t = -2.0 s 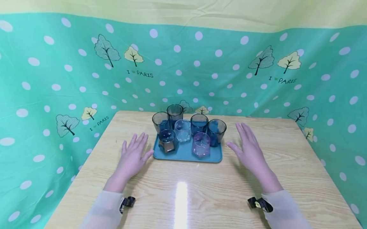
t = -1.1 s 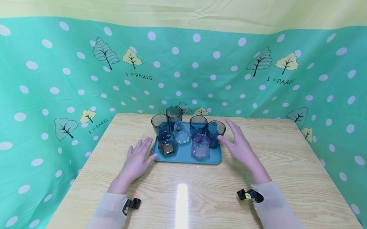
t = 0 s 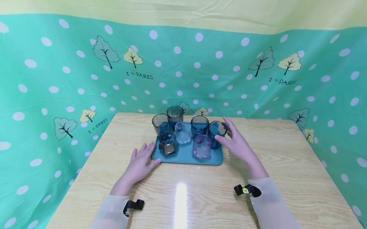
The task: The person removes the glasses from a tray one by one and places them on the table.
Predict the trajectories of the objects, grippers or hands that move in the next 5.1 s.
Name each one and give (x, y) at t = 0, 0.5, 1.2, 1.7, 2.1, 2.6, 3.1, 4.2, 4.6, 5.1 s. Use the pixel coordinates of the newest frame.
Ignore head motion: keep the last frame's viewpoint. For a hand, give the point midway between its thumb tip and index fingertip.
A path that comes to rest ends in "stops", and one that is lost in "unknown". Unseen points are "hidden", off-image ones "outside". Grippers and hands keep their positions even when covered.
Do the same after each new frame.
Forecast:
tall smoky gray glass: (217, 135) (217, 135) (217, 135) (217, 135) (217, 135) (218, 134) (226, 130) (238, 127) stops
right hand: (218, 126) (217, 128) (216, 128) (216, 128) (216, 128) (217, 128) (226, 124) (240, 121) stops

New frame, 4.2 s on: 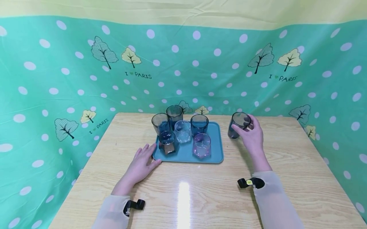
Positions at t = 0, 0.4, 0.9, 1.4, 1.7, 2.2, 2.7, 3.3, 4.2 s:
right hand: (239, 119) (239, 119) (238, 119) (238, 118) (238, 119) (238, 119) (241, 116) (233, 108) (204, 112)

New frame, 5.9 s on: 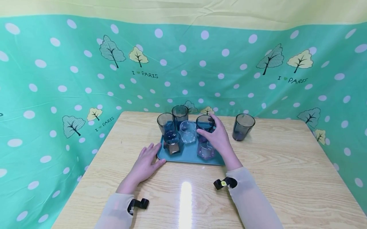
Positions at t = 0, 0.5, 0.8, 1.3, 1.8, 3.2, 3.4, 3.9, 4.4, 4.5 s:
tall smoky gray glass: (205, 127) (205, 127) (205, 127) (208, 125) (214, 120) (245, 132) (250, 135) (261, 136) (265, 134) (265, 134)
right hand: (202, 120) (203, 121) (203, 121) (206, 118) (212, 114) (246, 124) (251, 126) (263, 127) (269, 125) (269, 125)

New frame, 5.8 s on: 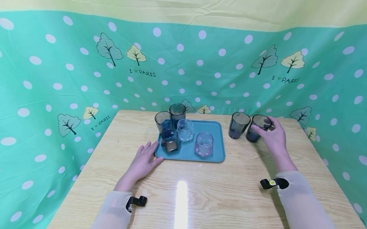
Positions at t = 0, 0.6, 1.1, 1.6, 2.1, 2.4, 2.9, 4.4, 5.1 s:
right hand: (261, 119) (261, 118) (261, 119) (262, 115) (251, 106) (235, 102) (209, 100) (177, 104) (175, 108)

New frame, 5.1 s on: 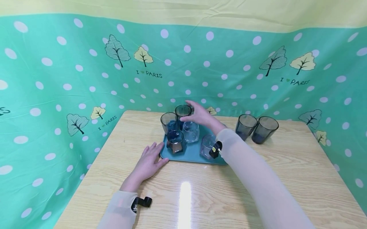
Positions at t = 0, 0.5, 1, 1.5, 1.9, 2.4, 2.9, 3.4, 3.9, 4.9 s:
tall smoky gray glass: (183, 116) (183, 116) (184, 116) (185, 116) (187, 115) (193, 110) (204, 104) (216, 105) (227, 113) (248, 126)
right hand: (180, 109) (180, 110) (181, 111) (182, 111) (184, 111) (191, 105) (203, 99) (214, 100) (226, 107) (250, 120)

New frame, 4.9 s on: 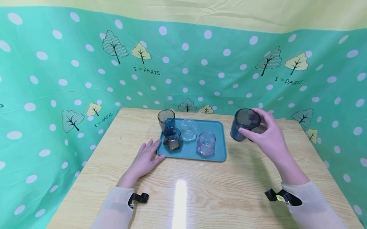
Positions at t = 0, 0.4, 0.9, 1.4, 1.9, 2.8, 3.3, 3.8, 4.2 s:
tall smoky gray glass: (244, 124) (253, 131) (263, 138) (275, 142) (284, 142) (282, 133) (279, 131) stops
right hand: (246, 118) (254, 125) (266, 131) (278, 135) (290, 133) (289, 125) (285, 123) stops

